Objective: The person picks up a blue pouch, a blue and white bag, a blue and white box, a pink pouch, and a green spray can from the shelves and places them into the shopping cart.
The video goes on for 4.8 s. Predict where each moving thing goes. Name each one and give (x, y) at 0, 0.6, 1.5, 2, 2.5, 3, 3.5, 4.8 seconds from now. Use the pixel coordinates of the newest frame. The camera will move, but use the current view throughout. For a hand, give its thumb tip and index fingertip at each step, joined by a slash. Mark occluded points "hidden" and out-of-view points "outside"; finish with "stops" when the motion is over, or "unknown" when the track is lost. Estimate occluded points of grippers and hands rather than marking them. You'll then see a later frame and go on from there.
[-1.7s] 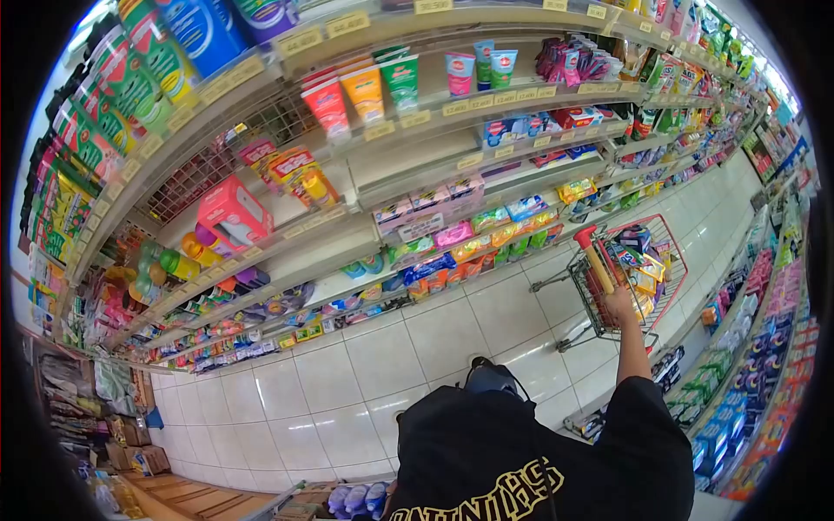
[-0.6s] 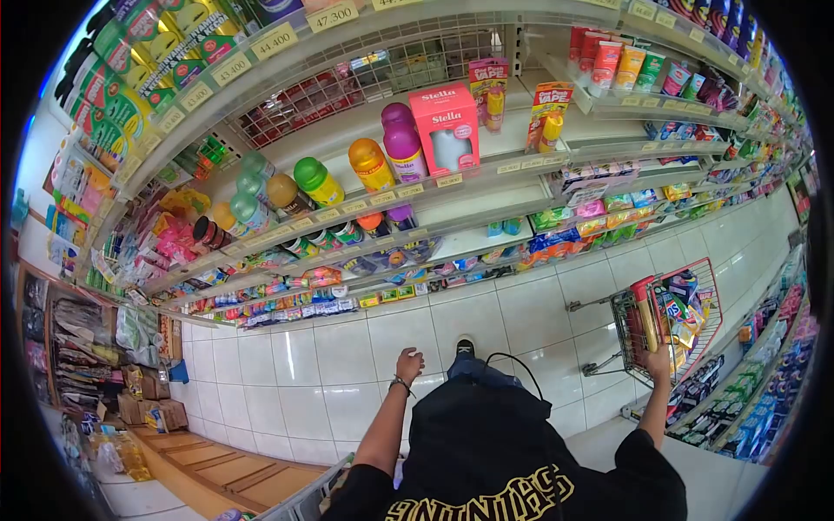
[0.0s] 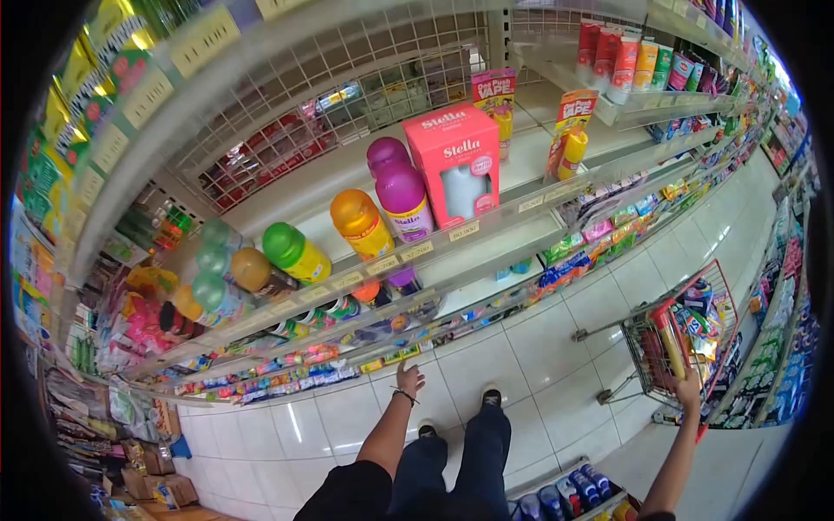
red shopping cart: (683, 335) (661, 344) (667, 348) (680, 354) (672, 396) (656, 434) (684, 461) (652, 421)
blue and yellow refill pouch: hidden hidden (432, 374) (481, 418) (584, 452) (629, 454) (646, 485) (676, 364)
left hand: (417, 366)/(405, 359) (408, 331)/(405, 332) (418, 381)/(421, 382) (454, 428)/(453, 436) (571, 463)/(560, 468) (628, 467)/(618, 475) (645, 513)/(637, 516) (559, 491)/(541, 464)
right hand: (672, 378)/(674, 379) (680, 377)/(680, 379) (675, 384)/(677, 382) (649, 409)/(656, 406) (596, 465)/(601, 461) (556, 504)/(561, 499) (662, 499)/(645, 484) (695, 354)/(691, 352)

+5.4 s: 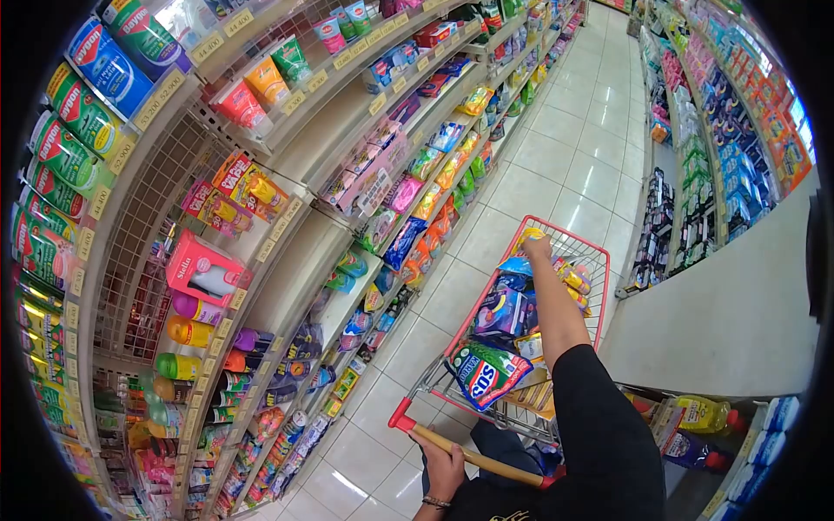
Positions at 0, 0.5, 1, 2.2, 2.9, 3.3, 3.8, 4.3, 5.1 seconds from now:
red shopping cart: (521, 326) (524, 325) (526, 334) (513, 352) (504, 338) (508, 338) (507, 335) (528, 335) (527, 327)
blue and purple Cling pouch: hidden hidden hidden hidden hidden (317, 385) (314, 397) (291, 470) outside
left hand: (454, 446)/(409, 431) (457, 446)/(410, 432) (457, 445)/(409, 433) (352, 438)/(356, 433) (314, 383)/(312, 383) (320, 392)/(317, 390) (315, 404)/(313, 404) (294, 466)/(294, 466) outside/(463, 516)
right hand: (524, 239)/(550, 235) (523, 253)/(546, 235) (514, 276)/(523, 263) (451, 472)/(461, 455) (472, 454)/(476, 457) (473, 454)/(476, 454) (468, 454)/(474, 457) (464, 465)/(478, 455) (537, 480)/(518, 457)

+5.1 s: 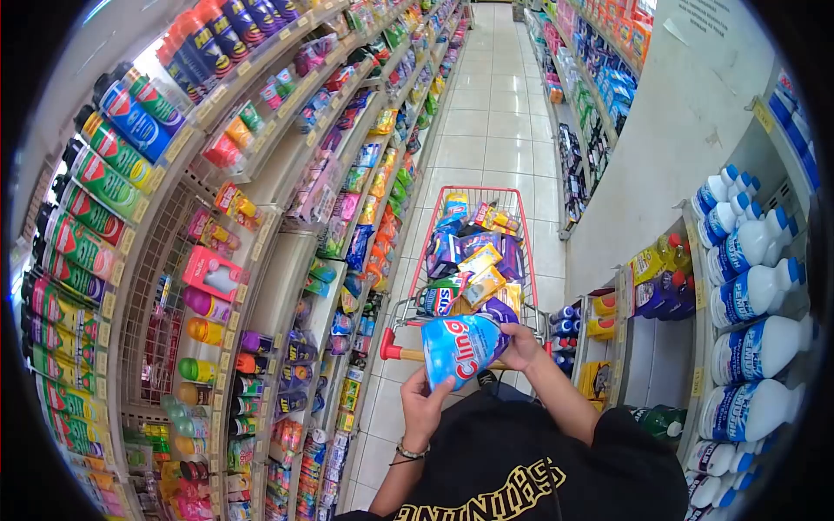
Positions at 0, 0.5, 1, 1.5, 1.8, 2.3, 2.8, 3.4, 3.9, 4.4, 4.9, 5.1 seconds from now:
blue and purple Cling pouch: (465, 344) (478, 351) (486, 326) (510, 242) (484, 230) (505, 225) (510, 217) stops
left hand: (448, 373)/(447, 363) (446, 356)/(457, 342) (456, 349)/(458, 333) (470, 375)/(452, 353) (473, 373)/(452, 351) (472, 366)/(453, 352) (472, 366)/(454, 351) (471, 367)/(455, 353) (467, 364)/(450, 351) (374, 388)/(372, 383) (367, 457)/(367, 457) (368, 483)/(372, 485)
right hand: (501, 327)/(479, 318) (501, 312)/(484, 304) (488, 299)/(468, 305) (510, 222)/(503, 226) (480, 219)/(478, 221) (500, 218)/(500, 217) (506, 205)/(511, 203) (509, 219)/(515, 205) (498, 266)/(501, 263) (466, 374)/(476, 361) (463, 368)/(478, 363) (457, 368)/(470, 361)

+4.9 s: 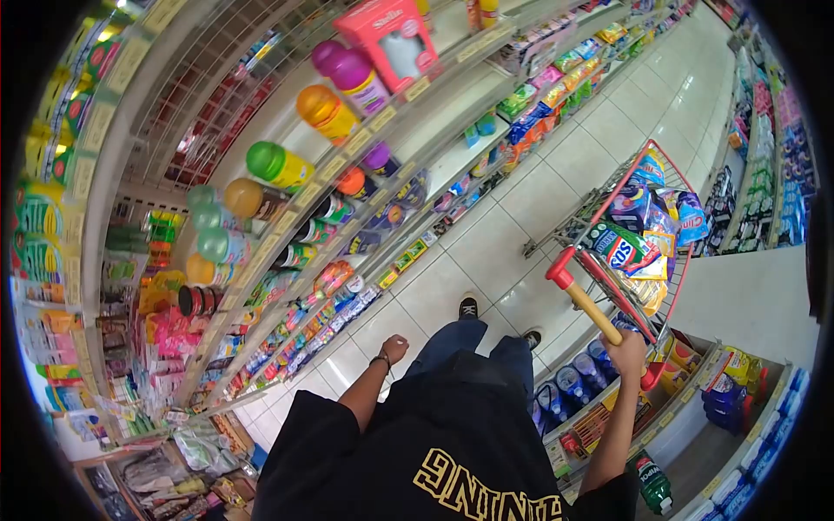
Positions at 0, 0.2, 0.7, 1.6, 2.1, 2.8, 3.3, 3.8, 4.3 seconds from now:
red shopping cart: (633, 241) (629, 241) (625, 265) (567, 297) (554, 295) (553, 292) (556, 294) (573, 312) (575, 359)
small pack of colorful mothballs: hidden hidden hidden hidden hidden (331, 298) (336, 308) (361, 365) (333, 371)
left hand: (409, 344)/(406, 343) (391, 372)/(392, 374) (389, 431)/(387, 426) (353, 338)/(347, 332) (343, 297)/(331, 302) (335, 287)/(329, 286) (346, 313)/(341, 316) (362, 380)/(356, 370) (341, 390)/(337, 374)
right hand: (603, 338)/(616, 342) (599, 335)/(612, 335) (592, 325)/(600, 320) (538, 386)/(546, 387) (538, 391)/(545, 396) (541, 392)/(548, 395) (543, 390)/(550, 396) (532, 394)/(542, 392) (499, 417)/(506, 411)

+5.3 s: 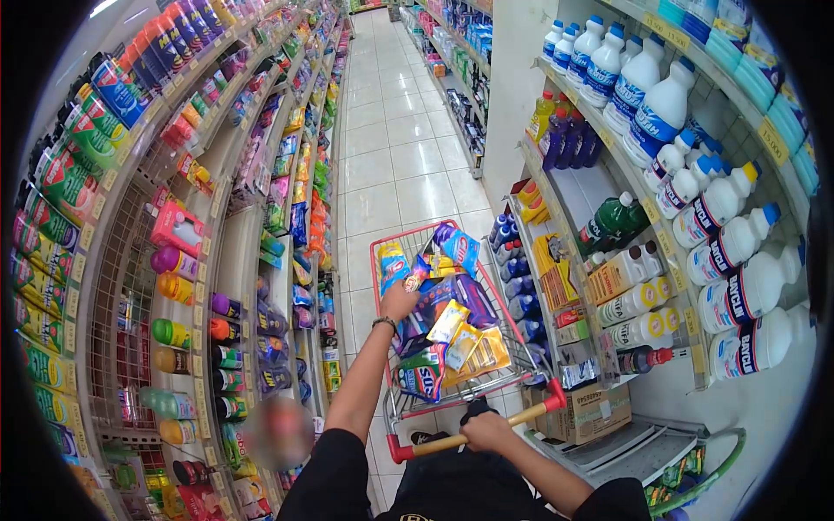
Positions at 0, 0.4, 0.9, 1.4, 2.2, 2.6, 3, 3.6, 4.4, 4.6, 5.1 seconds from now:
red shopping cart: (440, 319) (441, 310) (442, 307) (439, 312) (414, 339) (409, 349) (411, 355) stops
small pack of colorful mothballs: (417, 272) (433, 266) stops
left hand: (416, 292)/(406, 284) (432, 275)/(428, 258) (431, 276)/(436, 253) (428, 268)/(421, 257) (381, 488)/(377, 487) (383, 500)/(380, 499) (342, 511)/(338, 514) outside outside outside outside
right hand: (473, 441)/(473, 436) (472, 442)/(472, 440) (470, 441)/(471, 440) (471, 443)/(470, 440) (458, 451)/(461, 439) (462, 448)/(461, 437) stops

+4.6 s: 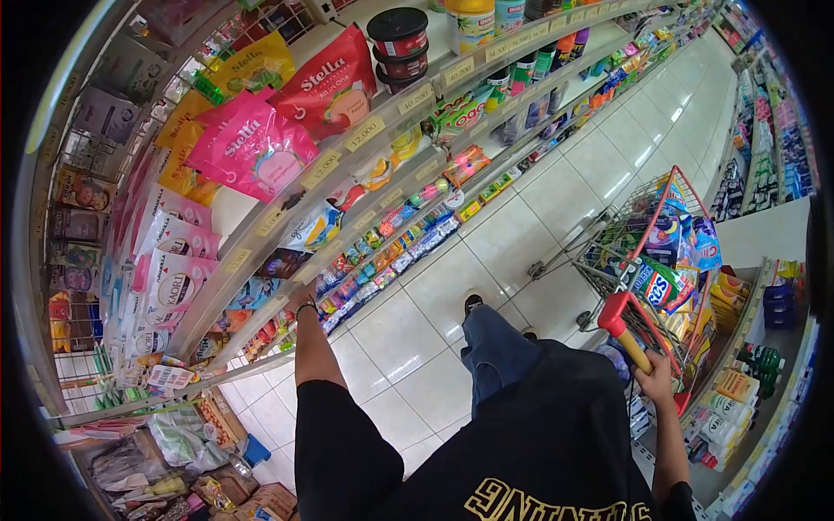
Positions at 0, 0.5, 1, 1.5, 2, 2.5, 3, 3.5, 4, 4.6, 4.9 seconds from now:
red shopping cart: (652, 260) (657, 265) (674, 274) (695, 280) (728, 290) (728, 290) (709, 273) (708, 260) stops
blue and white mothball pack: hidden (307, 288) (366, 358) (484, 364) (702, 362) (727, 357) (731, 284) (694, 200) (675, 190) stops
left hand: (307, 270)/(291, 274) (316, 285)/(302, 290) (381, 369)/(380, 375) (485, 396)/(479, 394) (686, 406)/(690, 381) (708, 412)/(721, 368) (648, 362)/(653, 322) (651, 364)/(649, 322) unknown
right hand: (636, 370)/(646, 369) (636, 369)/(645, 367) (635, 372)/(641, 365) (647, 378)/(653, 367) (708, 384)/(698, 353) (723, 362)/(716, 335) (733, 282)/(725, 271) (692, 194)/(687, 190) (675, 189)/(684, 194) (685, 197)/(684, 200) (681, 196)/(682, 194)

